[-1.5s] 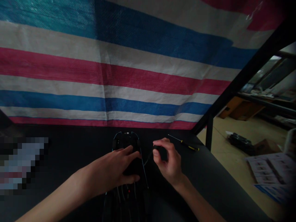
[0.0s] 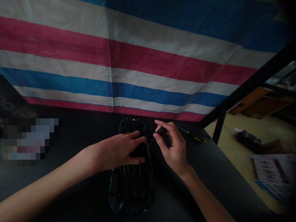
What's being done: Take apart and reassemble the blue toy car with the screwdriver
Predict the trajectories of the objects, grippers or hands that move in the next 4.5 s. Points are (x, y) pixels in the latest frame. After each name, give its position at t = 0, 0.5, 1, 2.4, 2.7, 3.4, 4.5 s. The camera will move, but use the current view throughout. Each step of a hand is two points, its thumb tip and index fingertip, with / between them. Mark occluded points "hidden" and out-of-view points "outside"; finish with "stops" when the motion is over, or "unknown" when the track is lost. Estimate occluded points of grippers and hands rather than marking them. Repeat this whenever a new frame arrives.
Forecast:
black-handled screwdriver: (157, 134) (157, 133) (157, 137) (161, 137) (162, 139) (163, 141) (161, 138)
right hand: (155, 135)/(155, 123) (155, 136)/(154, 124) (155, 136)/(156, 125) (166, 136)/(157, 128) (166, 136)/(157, 128) (159, 138)/(159, 129) (162, 136)/(157, 128)

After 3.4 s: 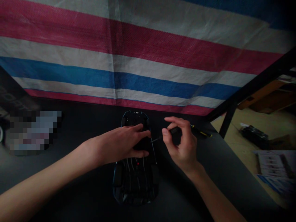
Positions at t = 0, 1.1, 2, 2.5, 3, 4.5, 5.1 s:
black-handled screwdriver: (168, 134) (167, 131) (168, 135) (167, 133) (168, 135) (168, 135) (163, 128)
left hand: (148, 155)/(151, 137) (148, 155)/(152, 138) (148, 155)/(152, 138) (148, 155)/(152, 139) (148, 155)/(152, 139) (147, 154)/(152, 139) (152, 151)/(150, 140)
right hand: (163, 131)/(164, 122) (167, 129)/(162, 121) (167, 131)/(160, 124) (169, 131)/(161, 121) (168, 129)/(161, 124) (166, 129)/(163, 127) (163, 128)/(170, 117)

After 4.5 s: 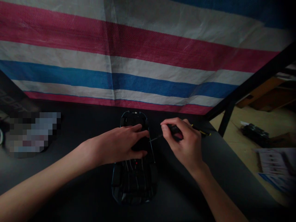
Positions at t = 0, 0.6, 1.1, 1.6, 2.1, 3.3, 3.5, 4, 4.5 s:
black-handled screwdriver: (166, 133) (161, 127) (165, 123) (153, 141) (153, 140) (154, 141) (154, 141) (155, 138) (155, 138)
left hand: (145, 153)/(151, 138) (151, 150)/(148, 139) (152, 150)/(149, 142) (153, 150)/(149, 143) (151, 142)/(146, 142) (153, 139)/(151, 138) stops
right hand: (164, 127)/(161, 125) (161, 127)/(167, 116) (165, 121)/(164, 112) (151, 138)/(145, 128) (150, 138)/(146, 130) (150, 139)/(148, 135) (151, 138)/(148, 132) (153, 136)/(147, 127) (153, 135)/(147, 126)

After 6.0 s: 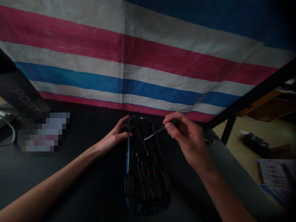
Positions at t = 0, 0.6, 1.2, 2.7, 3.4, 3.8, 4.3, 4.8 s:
black-handled screwdriver: (162, 129) (135, 131) (136, 136) (138, 135) (138, 137) stops
left hand: (131, 133)/(130, 116) (132, 135)/(133, 119) stops
right hand: (167, 126)/(165, 125) (130, 131)/(130, 130) (131, 136)/(124, 132) (133, 135)/(125, 130) (132, 133)/(130, 136) (133, 136)/(128, 134) (135, 136)/(130, 135) (136, 138)/(133, 137)

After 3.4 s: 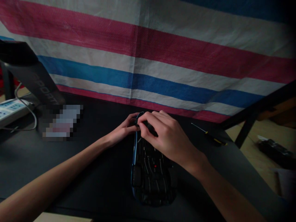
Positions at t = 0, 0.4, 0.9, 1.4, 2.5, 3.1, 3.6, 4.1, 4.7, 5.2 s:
right hand: (142, 125)/(140, 128) (143, 128)/(138, 126) (145, 129)/(139, 127) (146, 130)/(142, 130) (144, 129)/(140, 129) (144, 127)/(140, 129) (143, 130)/(137, 126) stops

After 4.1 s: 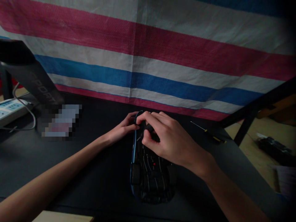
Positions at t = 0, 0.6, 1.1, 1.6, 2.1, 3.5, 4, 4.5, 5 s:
black-handled screwdriver: (148, 131) (149, 131) (148, 132) (148, 134) (149, 129) (150, 128) (152, 126) (163, 126) hidden
right hand: (142, 130)/(138, 128) (142, 131)/(134, 123) (143, 130)/(136, 126) (139, 131)/(137, 128) (143, 129)/(138, 126) (145, 133)/(139, 128) (141, 126)/(142, 123) (156, 131)/(149, 132) (166, 126)/(174, 123)

